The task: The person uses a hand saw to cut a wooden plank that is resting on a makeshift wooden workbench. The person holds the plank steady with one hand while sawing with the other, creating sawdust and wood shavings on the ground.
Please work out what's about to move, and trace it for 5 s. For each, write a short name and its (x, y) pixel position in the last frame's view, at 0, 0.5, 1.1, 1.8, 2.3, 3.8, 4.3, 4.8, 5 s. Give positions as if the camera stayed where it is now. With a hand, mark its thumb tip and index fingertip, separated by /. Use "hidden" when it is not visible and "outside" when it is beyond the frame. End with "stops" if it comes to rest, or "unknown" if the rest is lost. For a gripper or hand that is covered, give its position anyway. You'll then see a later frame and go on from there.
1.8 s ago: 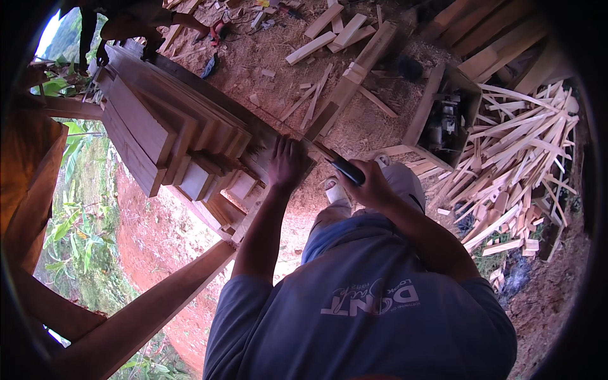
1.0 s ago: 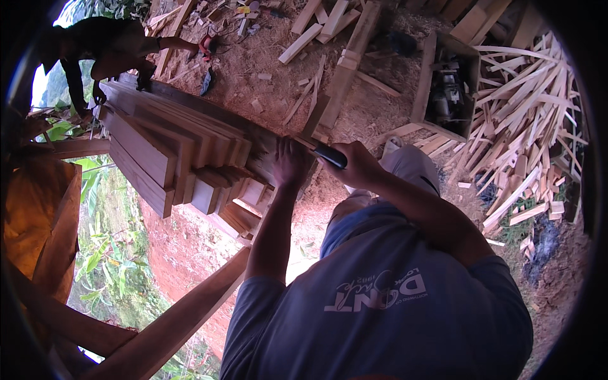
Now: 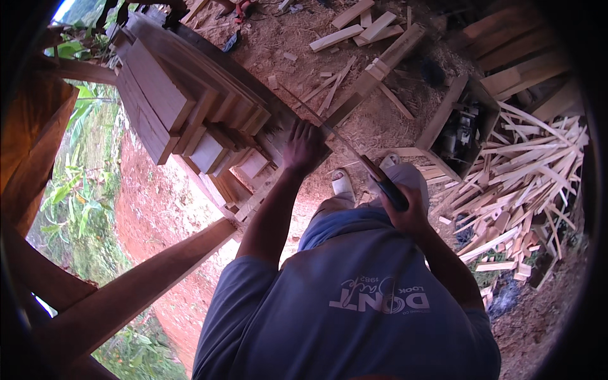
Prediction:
hand saw with black and wooden handle: (353, 152) (330, 121) (326, 120) (345, 134) (376, 164) (367, 156) (315, 115) (346, 139) (367, 161)
right hand: (381, 196)/(386, 192) (361, 153)/(366, 158) (352, 154)/(358, 156) (377, 177)/(382, 177) (419, 226)/(423, 224) (407, 203)/(413, 204) (341, 139)/(353, 146) (378, 178)/(385, 180) (401, 214)/(407, 215)

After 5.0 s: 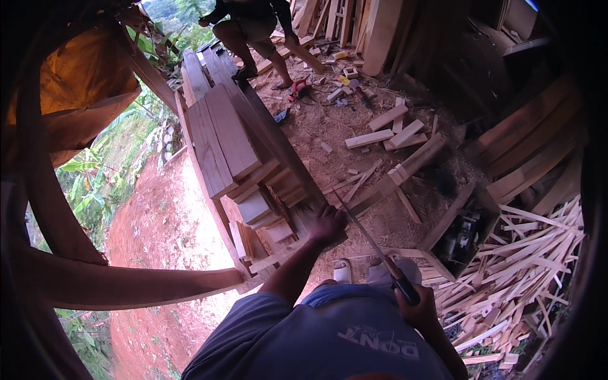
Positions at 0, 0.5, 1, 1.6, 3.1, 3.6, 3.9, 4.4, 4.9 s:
hand saw with black and wooden handle: (375, 247) (378, 248) (360, 224) (357, 218) (349, 208) (389, 264) (391, 263) (388, 257) (389, 257)
right hand: (396, 292)/(401, 294) (398, 291)/(402, 289) (376, 259)/(380, 261) (369, 256)/(372, 255) (352, 231)/(359, 237) (398, 303)/(401, 302) (403, 303)/(406, 303) (406, 298)/(409, 304) (406, 298)/(410, 303)

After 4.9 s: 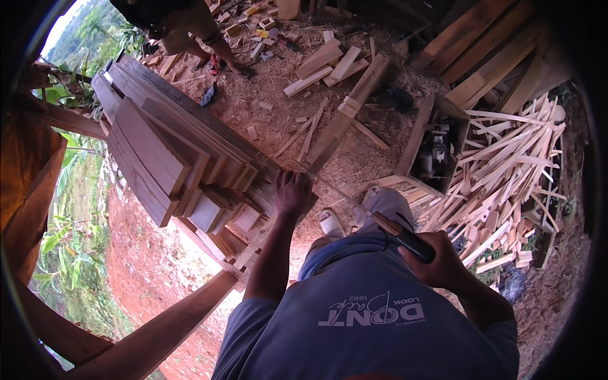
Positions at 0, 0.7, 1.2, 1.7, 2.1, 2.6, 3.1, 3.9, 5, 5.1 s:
hand saw with black and wooden handle: (368, 212) (342, 194) (305, 166) (332, 186) (366, 211) (327, 183) (334, 187) (308, 168) (321, 175) (309, 168)
right hand: (402, 252)/(409, 254) (366, 225)/(378, 228) (325, 194)/(335, 198) (357, 220)/(363, 220) (406, 257)/(411, 257) (354, 211)/(362, 214) (365, 220)/(372, 222) (336, 196)/(344, 200) (354, 201)/(362, 206) (336, 192)/(346, 197)

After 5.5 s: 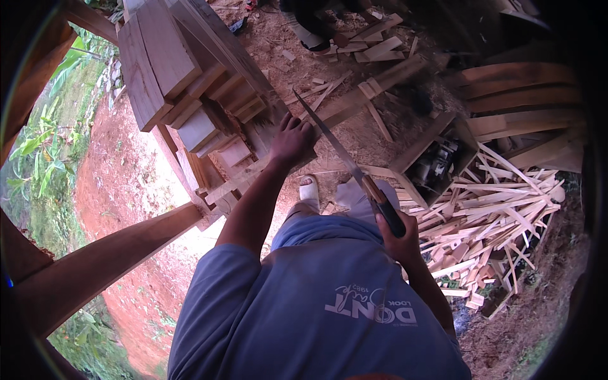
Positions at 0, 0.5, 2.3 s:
hand saw with black and wooden handle: (351, 164) (357, 173) (365, 178)
right hand: (379, 218)/(382, 223) (381, 226)/(387, 232) (389, 230)/(393, 236)

